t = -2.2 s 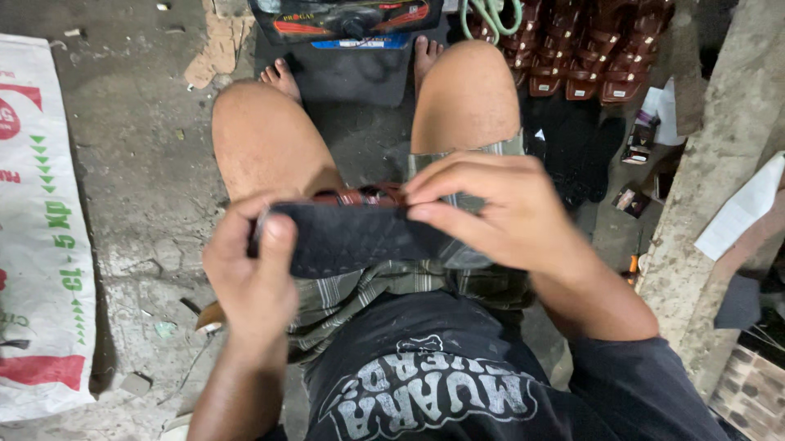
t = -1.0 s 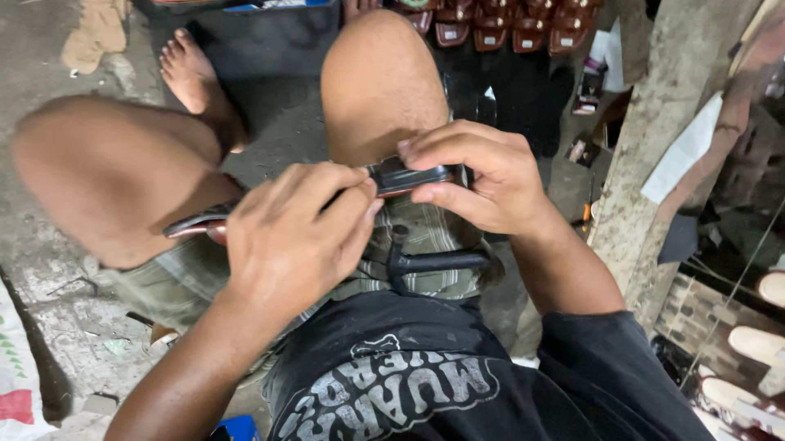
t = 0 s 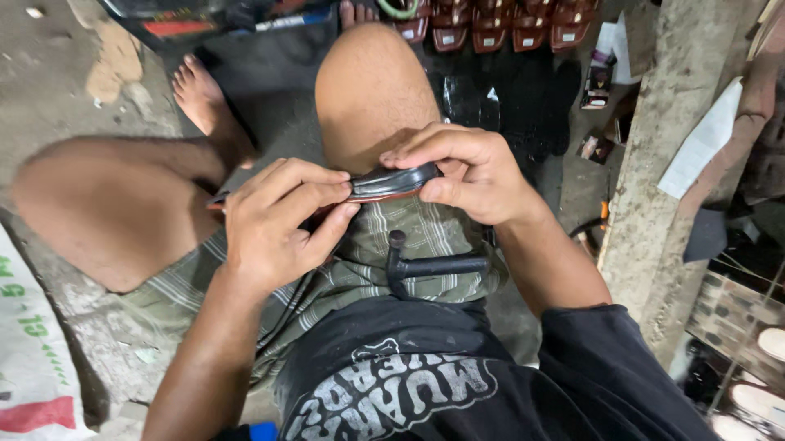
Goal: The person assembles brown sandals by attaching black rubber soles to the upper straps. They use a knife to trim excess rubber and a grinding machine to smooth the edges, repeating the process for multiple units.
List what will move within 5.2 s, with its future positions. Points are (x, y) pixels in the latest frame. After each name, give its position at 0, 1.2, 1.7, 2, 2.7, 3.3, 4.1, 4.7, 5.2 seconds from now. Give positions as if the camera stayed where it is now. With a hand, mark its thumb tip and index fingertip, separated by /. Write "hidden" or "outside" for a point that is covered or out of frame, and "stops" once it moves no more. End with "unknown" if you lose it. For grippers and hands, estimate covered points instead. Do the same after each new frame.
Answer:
brown strapped sandal with black sole: (329, 194) (356, 290) (314, 262) (335, 274) (302, 237) (304, 234) (303, 260) (262, 256) (288, 290)
small black-handled hammer: (432, 266) (432, 266) (432, 266) (432, 266) (432, 266) (432, 266) hidden hidden (458, 263)
left hand: (350, 201)/(340, 191) (358, 362)/(282, 341) (336, 283)/(259, 296) (330, 311)/(294, 310) (272, 262)/(240, 235) (287, 222)/(266, 202) (264, 252)/(258, 207) (301, 276)/(173, 196) (320, 310)/(250, 238)
right hand: (424, 194)/(404, 162) (388, 339)/(354, 281) (333, 258)/(321, 232) (340, 306)/(344, 277) (355, 207)/(329, 186) (335, 199)/(329, 181) (355, 261)/(343, 240) (359, 318)/(333, 260) (438, 262)/(411, 226)

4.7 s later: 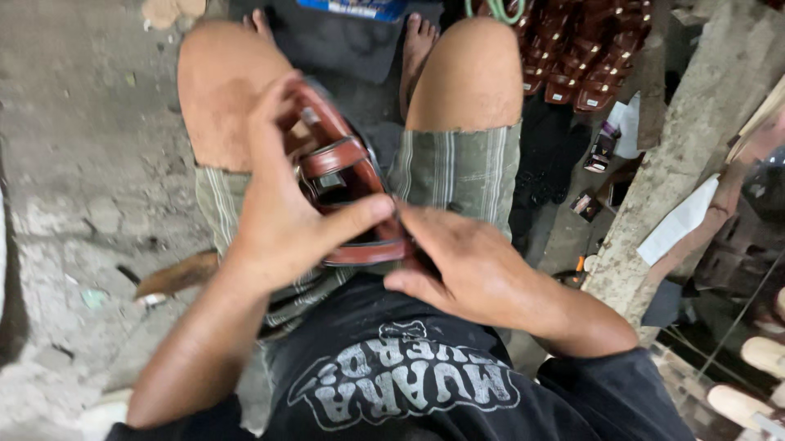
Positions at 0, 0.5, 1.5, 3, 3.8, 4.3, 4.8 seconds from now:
brown strapped sandal with black sole: (343, 178) (346, 224) (351, 225) (363, 230) (363, 237) (373, 216) (388, 222)
small black-handled hammer: hidden (502, 255) (451, 278) (457, 222) (473, 199) (495, 250) (513, 248)
left hand: (377, 207)/(295, 84) (362, 259)/(337, 157) (370, 285)/(355, 174) (373, 241)/(345, 122) (379, 214)/(354, 121) (401, 262)/(389, 179) (414, 262)/(414, 186)
right hand: (406, 273)/(401, 208) (469, 254)/(458, 211) (409, 291)/(404, 280) (409, 247)/(401, 235) (422, 227)/(412, 212) (440, 261)/(437, 249) (449, 259)/(447, 248)

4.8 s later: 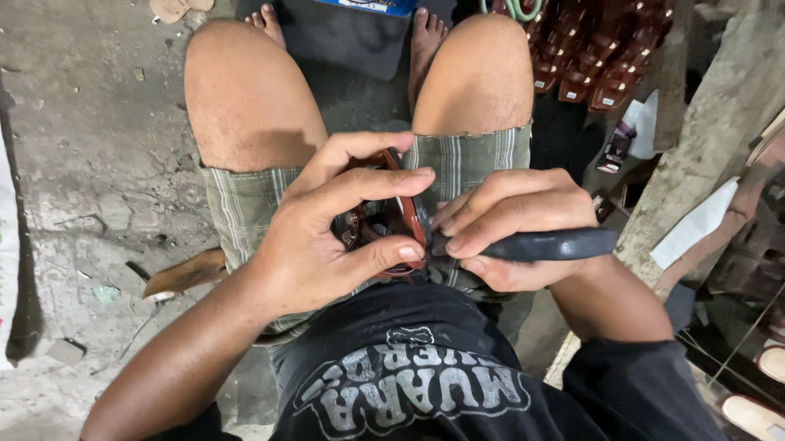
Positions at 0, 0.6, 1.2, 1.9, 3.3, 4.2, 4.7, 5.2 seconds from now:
brown strapped sandal with black sole: (392, 218) (397, 228) (404, 210) (385, 231) (399, 216) (433, 223) (395, 184) (398, 188)
small black-handled hammer: (527, 245) (544, 251) (588, 273) (504, 271) (528, 262) (514, 255) (493, 274) (503, 286)
left hand: (420, 260)/(421, 180) (425, 249)/(431, 202) (439, 283)/(436, 133) (417, 286)/(443, 217) (433, 270)/(439, 164) (447, 247)/(447, 162) (419, 284)/(420, 195) (429, 288)/(425, 197)
right hand: (458, 256)/(456, 246) (469, 255)/(470, 247) (493, 264)/(498, 256) (451, 281)/(453, 274) (481, 266)/(478, 255) (458, 260)/(469, 211) (452, 290)/(455, 266) (455, 291)/(456, 281)

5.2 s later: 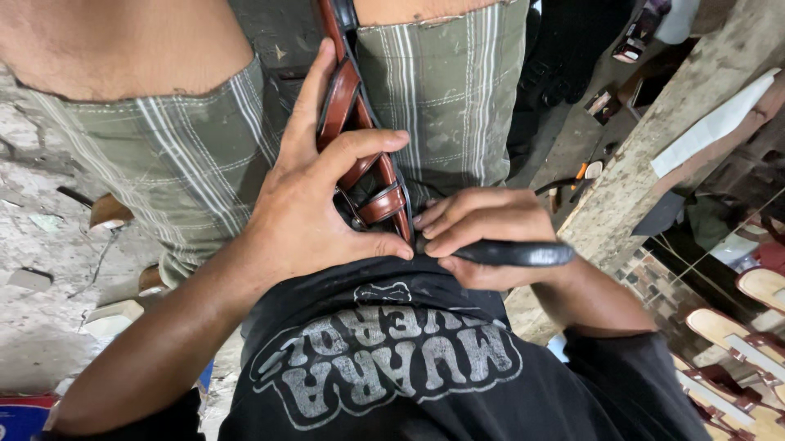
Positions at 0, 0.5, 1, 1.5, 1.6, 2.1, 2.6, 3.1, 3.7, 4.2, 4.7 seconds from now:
brown strapped sandal with black sole: (362, 129) (362, 129) (334, 131) (371, 135) (371, 138) (385, 152) (397, 162) (409, 176) (415, 181) (416, 195) (419, 187)
small black-handled hammer: (497, 252) (489, 205) (466, 256) (500, 238) (499, 241) (513, 231) (542, 227) (536, 236) (552, 212) (550, 216) (511, 228)
left hand: (406, 256)/(398, 144) (403, 226)/(403, 151) (383, 198)/(284, 33) (395, 252)/(381, 58) (398, 252)/(385, 59) (403, 262)/(419, 105) (393, 227)/outside (419, 245)/(412, 32) (401, 213)/(392, 63) (401, 216)/(407, 96) (403, 212)/(379, 34)
right hand: (439, 256)/(439, 246) (434, 232)/(426, 215) (409, 223)/(431, 197) (450, 249)/(447, 231) (447, 250)/(445, 232) (454, 250)/(450, 235) (478, 255)/(472, 240) (459, 259)/(463, 247) (463, 235)/(462, 218) (465, 240)/(468, 225) (485, 204)/(462, 155)

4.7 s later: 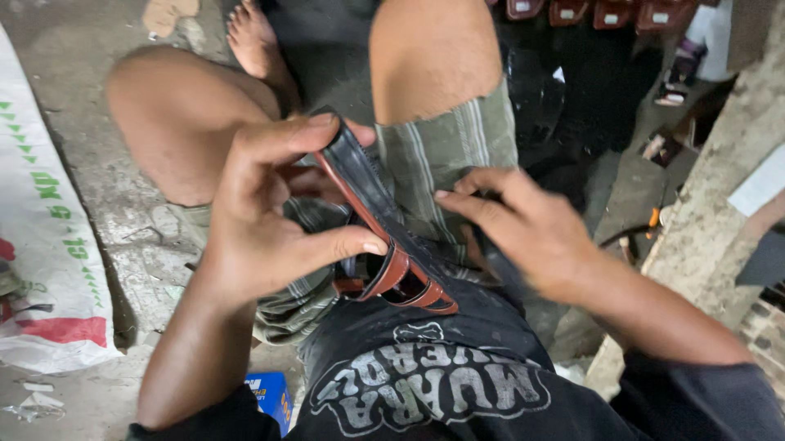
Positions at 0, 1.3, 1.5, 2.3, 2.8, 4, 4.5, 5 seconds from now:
brown strapped sandal with black sole: (383, 227) (379, 227) (440, 188) (432, 159) (403, 134) (103, 226) (262, 171) (250, 164)
small black-handled hammer: (497, 251) (486, 217) stops
left hand: (381, 247)/(332, 138) (415, 266)/(380, 180) (371, 234)/(291, 111) (383, 151)/(389, 127) (339, 102)/(360, 89) (19, 258)/(48, 215) (249, 200)/(272, 196) (263, 172)/(247, 175)
right hand: (478, 234)/(444, 197) (491, 186)/(506, 100) (501, 162)/(514, 83) (497, 159)/(479, 146) (488, 157)/(483, 142) (378, 145)/(376, 104) (423, 87)/(422, 74) (412, 92)/(408, 77)

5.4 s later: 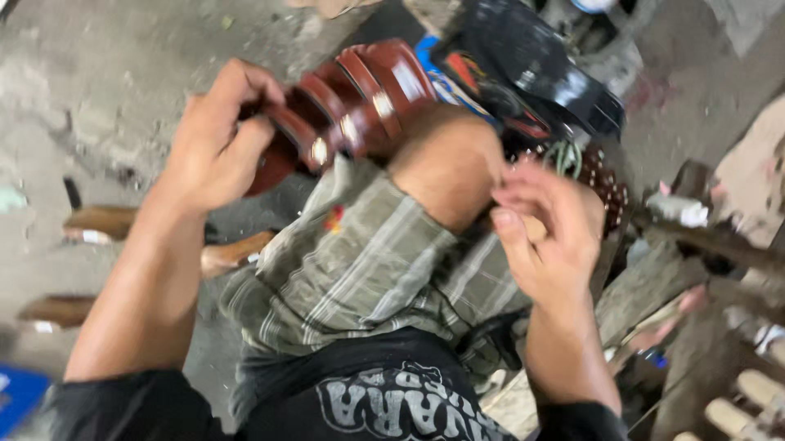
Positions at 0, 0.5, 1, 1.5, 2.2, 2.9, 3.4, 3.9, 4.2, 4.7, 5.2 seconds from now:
brown strapped sandal with black sole: (334, 113) (659, 246) (571, 253) (570, 229) stops
green-handled scissors: (567, 154) (567, 154) (567, 154) (567, 154) (567, 154) (595, 159) (621, 153) (719, 288) (586, 360) (550, 370) (587, 399)
black rubber sole: hidden hidden hidden hidden hidden (596, 19) (591, 1) (532, 202) (525, 310) (512, 358) (527, 382)
left hand: (268, 125)/(275, 98) (547, 123)/(535, 77) (409, 89)/(402, 63) (329, 45)/(317, 23) (604, 136)/(641, 106) (590, 30)/outside outside (532, 191)/(525, 155) (521, 326)/(518, 282) (507, 390)/(511, 339) (522, 415)/(545, 376)
right hand: (505, 212)/(536, 173) (622, 308)/(637, 278) (550, 277)/(557, 271) (564, 246)/(568, 248) (575, 216)/(580, 218) (570, 169)/(591, 159) (593, 159)/(608, 154) (672, 269)/(672, 233) (535, 355)/(557, 325) (501, 375)/(534, 336) (536, 394)/(569, 358)

